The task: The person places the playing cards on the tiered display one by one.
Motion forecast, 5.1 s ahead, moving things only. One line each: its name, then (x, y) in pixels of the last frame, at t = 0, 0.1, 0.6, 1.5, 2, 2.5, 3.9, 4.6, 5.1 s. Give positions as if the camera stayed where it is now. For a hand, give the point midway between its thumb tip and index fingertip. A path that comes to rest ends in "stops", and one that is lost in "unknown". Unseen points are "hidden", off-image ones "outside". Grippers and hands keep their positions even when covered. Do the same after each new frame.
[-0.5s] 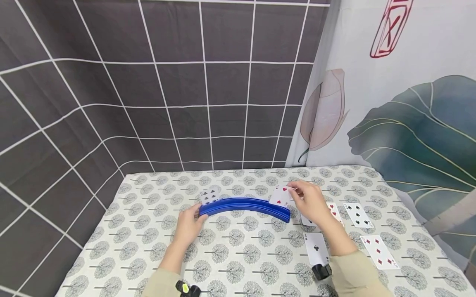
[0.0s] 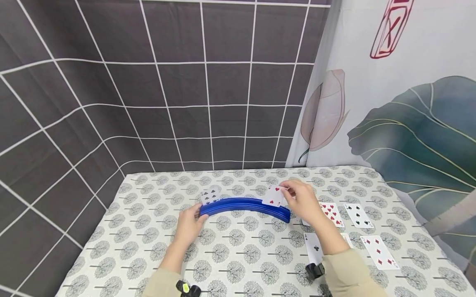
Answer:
two of hearts playing card: (274, 196) (273, 196) (265, 198) (249, 202) (242, 204) (234, 204) (220, 203) (215, 203) (214, 205)
right hand: (284, 189) (283, 189) (274, 192) (258, 196) (249, 198) (242, 198) (226, 197) (222, 197) (219, 198)

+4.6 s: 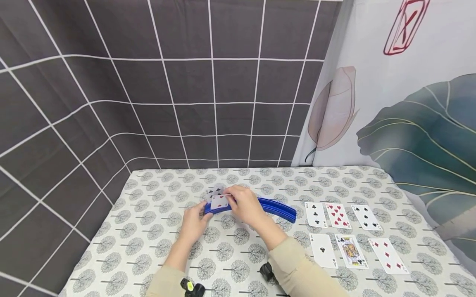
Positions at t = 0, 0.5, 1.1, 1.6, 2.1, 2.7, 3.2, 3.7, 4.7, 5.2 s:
right hand: (227, 196) (224, 197) (223, 198) (230, 198) (242, 200) (264, 200) (273, 201) (282, 201) (302, 198) (312, 197)

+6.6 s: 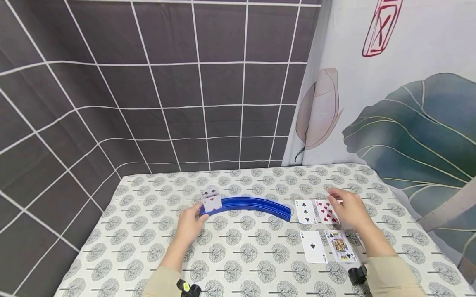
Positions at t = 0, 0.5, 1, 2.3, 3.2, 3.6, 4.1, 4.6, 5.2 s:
six of spades playing card: (353, 211) (353, 211) (353, 211) (353, 211) (346, 208) (347, 211) (349, 209) (345, 198) (335, 191)
right hand: (333, 195) (340, 200) (344, 202) (353, 206) (354, 205) (356, 205) (359, 200) (359, 189) (352, 183)

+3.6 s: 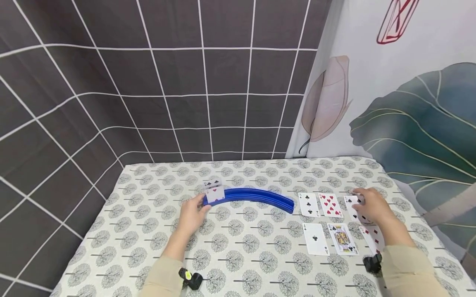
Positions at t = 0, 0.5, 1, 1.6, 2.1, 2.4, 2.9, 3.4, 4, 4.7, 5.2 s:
six of spades playing card: (356, 207) (357, 205) (354, 193) (345, 186) (330, 183) (322, 182) (310, 181) (302, 180) (292, 179) (277, 178) (266, 178)
right hand: (360, 199) (364, 195) (364, 184) (357, 178) (343, 176) (333, 175) (320, 174) (312, 173) (301, 171) (285, 170) (274, 171)

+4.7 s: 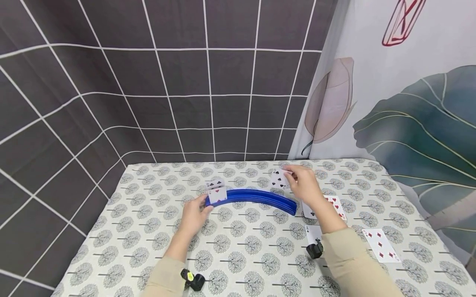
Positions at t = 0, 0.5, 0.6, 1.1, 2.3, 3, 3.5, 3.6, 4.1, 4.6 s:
six of spades playing card: (280, 179) (269, 179) (267, 179) (258, 181) (245, 182) stops
right hand: (288, 171) (276, 172) (274, 172) (264, 174) (249, 177) (257, 179) (269, 181) (271, 182) (282, 186) (292, 188)

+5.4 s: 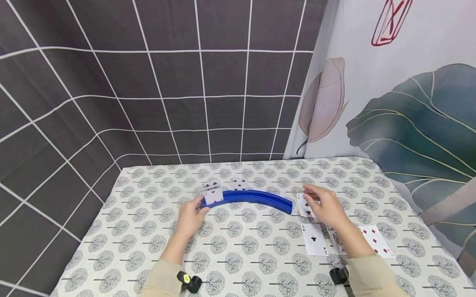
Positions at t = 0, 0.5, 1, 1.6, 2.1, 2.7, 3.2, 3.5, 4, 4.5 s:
five of diamonds playing card: (376, 242) (376, 242) (376, 242) (376, 242) (376, 242) (376, 242) (376, 242) (378, 242) (373, 230) (364, 213)
right hand: (307, 192) (321, 194) (331, 196) (340, 204) (354, 213) (367, 225) (373, 230) (374, 233) (371, 220) (369, 203)

